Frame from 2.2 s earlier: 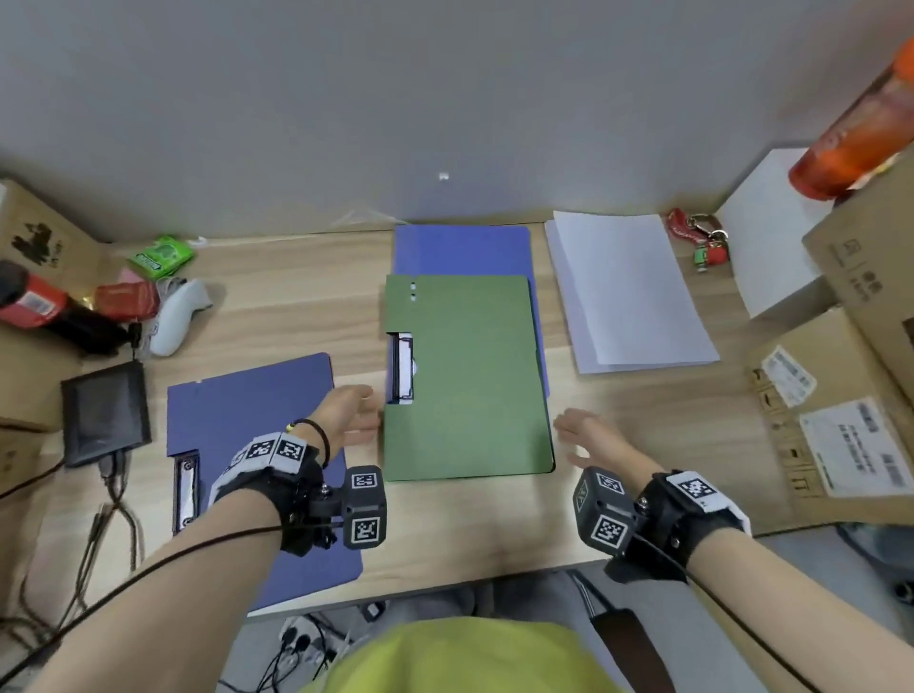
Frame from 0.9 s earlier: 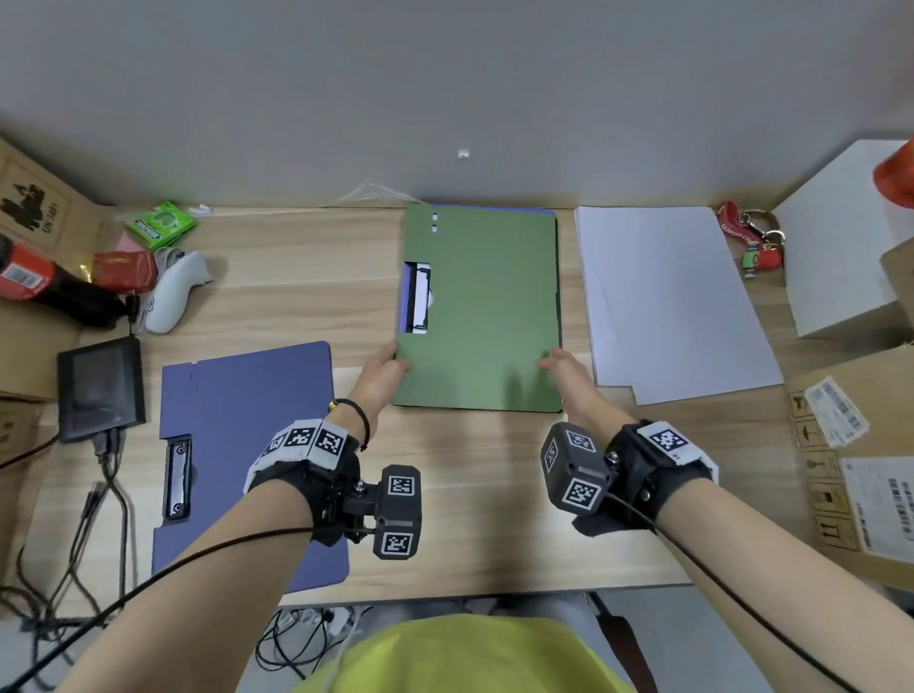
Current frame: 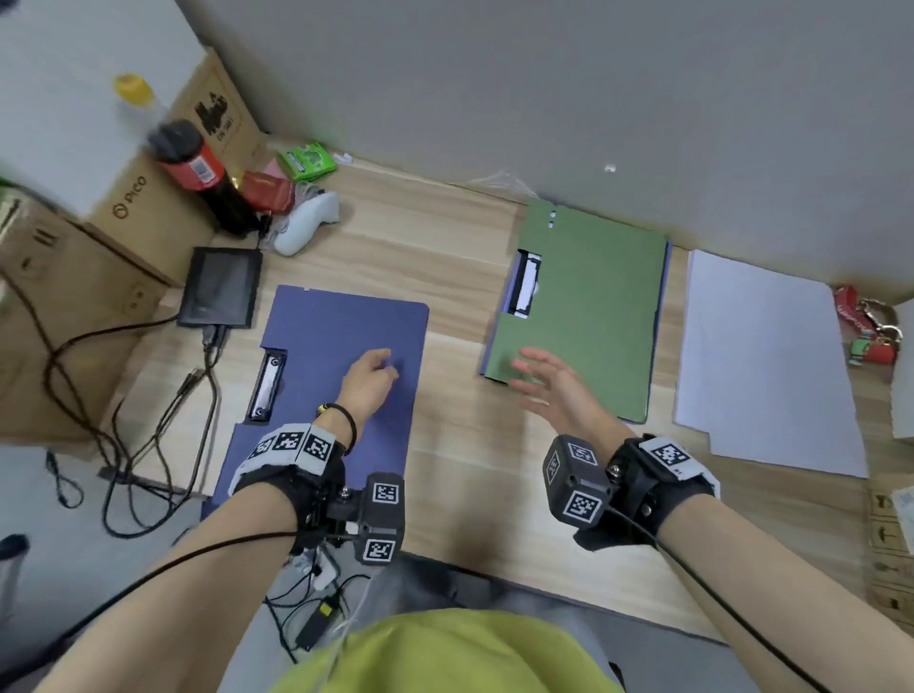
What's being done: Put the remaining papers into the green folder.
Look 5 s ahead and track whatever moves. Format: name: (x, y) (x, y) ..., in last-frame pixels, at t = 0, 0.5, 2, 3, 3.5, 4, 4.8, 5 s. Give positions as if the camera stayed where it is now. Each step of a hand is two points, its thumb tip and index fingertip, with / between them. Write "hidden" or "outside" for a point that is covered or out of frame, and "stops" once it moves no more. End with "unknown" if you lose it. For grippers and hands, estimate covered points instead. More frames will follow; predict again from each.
dark blue folder: (328, 400) (363, 404) (602, 320) (565, 366) (519, 419) (513, 366) (491, 371) (491, 371)
left hand: (394, 369)/(392, 350) (302, 413)/(284, 413) (649, 295)/(656, 268) (459, 272)/(483, 282) (353, 377)/(352, 356) (447, 376)/(438, 340) (677, 374)/(675, 362) (690, 372)/(693, 361)
right hand: (524, 369)/(518, 354) (443, 410)/(431, 414) (618, 320)/(622, 288) (714, 398)/(681, 384) (662, 512)/(658, 482) (638, 443)/(650, 423) (836, 448)/(845, 430) (829, 446)/(844, 431)

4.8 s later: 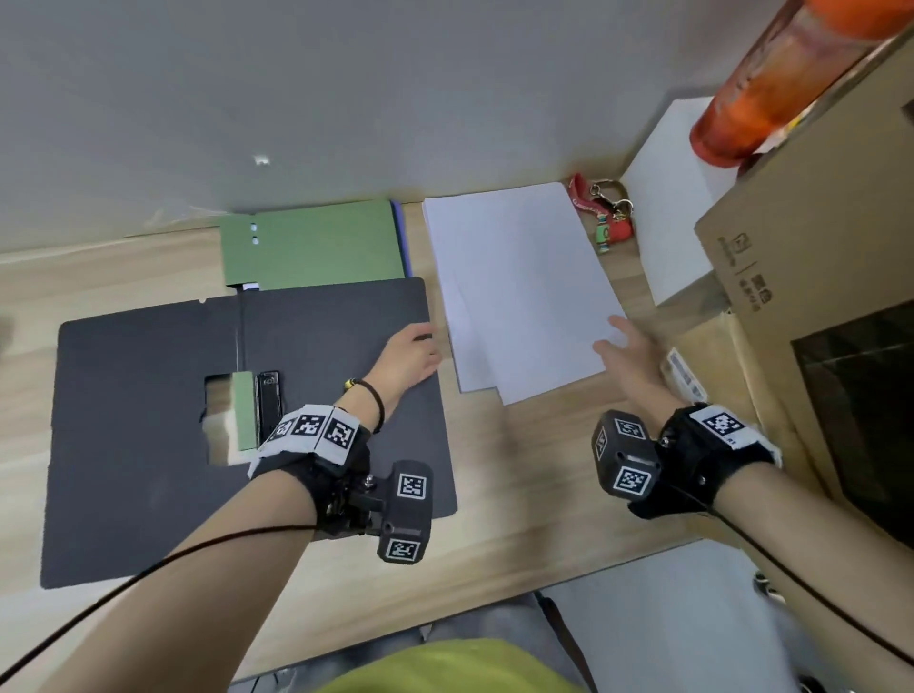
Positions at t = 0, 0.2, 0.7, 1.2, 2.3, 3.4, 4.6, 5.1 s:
stack of white papers: (523, 289) (522, 288) (515, 287) (515, 314) (252, 346) (319, 378) (372, 419) (360, 418)
left hand: (430, 347)/(433, 331) (445, 337)/(448, 322) (471, 340)/(476, 334) (464, 368)/(478, 340) (173, 399)/(161, 352) (244, 374)/(267, 354) (285, 405)/(287, 362) (280, 398)/(265, 364)
right hand: (599, 344)/(606, 319) (597, 343)/(610, 317) (590, 342)/(587, 327) (575, 370)/(570, 372) (356, 412)/(358, 372) (391, 369)/(383, 362) (435, 415)/(426, 393) (436, 407)/(423, 384)

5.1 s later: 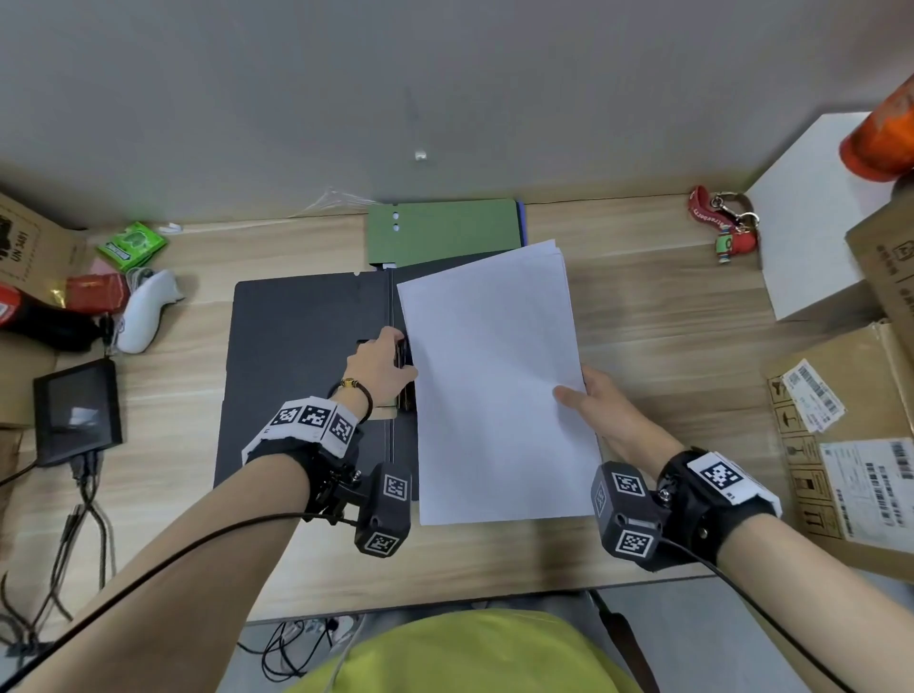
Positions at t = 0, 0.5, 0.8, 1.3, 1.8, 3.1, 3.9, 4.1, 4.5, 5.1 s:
dark blue folder: (383, 391) (382, 386) (384, 383) (384, 382) (385, 381) (408, 379) (393, 372) (449, 366) (453, 368) (453, 312)
stack of white papers: (497, 386) (483, 363) (489, 363) (484, 363) (474, 358) (473, 379) (473, 379) hidden hidden hidden
left hand: (411, 366)/(398, 336) (413, 365)/(398, 332) (407, 365)/(416, 328) (413, 364)/(412, 335) (415, 365)/(393, 332) (263, 434)/(238, 415) (356, 357)/(393, 349) (387, 376)/(405, 363) (375, 439)/(386, 420) (380, 378)/(375, 357)
right hand: (556, 389)/(543, 367) (543, 366)/(534, 337) (551, 363)/(540, 337) (544, 363)/(535, 328) (538, 353)/(529, 317) (451, 398)/(445, 389) (423, 326)/(394, 340) (518, 383)/(516, 356) (531, 429)/(539, 427) (532, 377)/(541, 377)

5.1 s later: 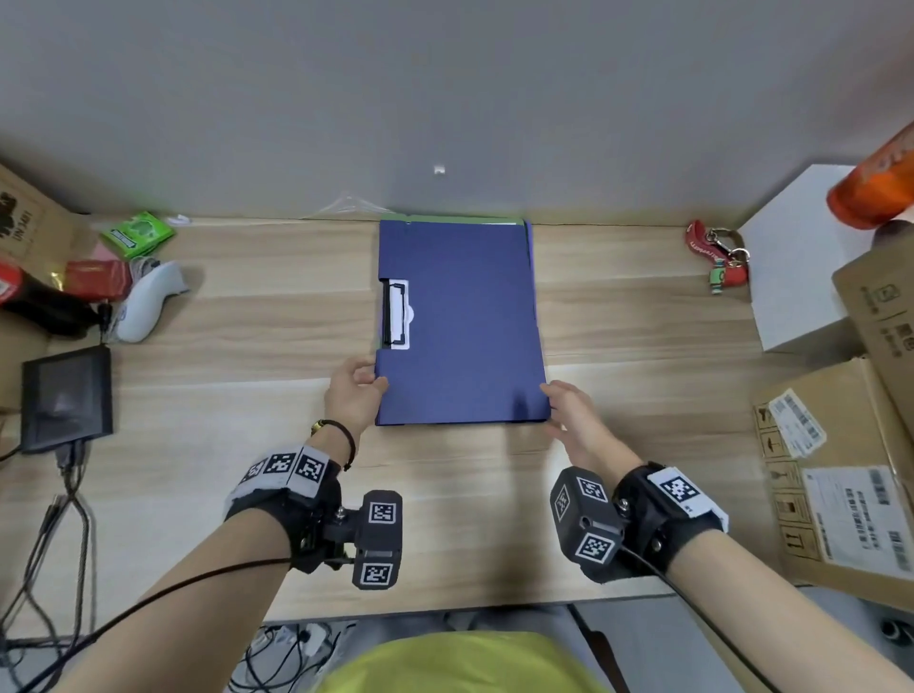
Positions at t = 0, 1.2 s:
left hand: (385, 382)/(380, 361) (374, 401)/(377, 379)

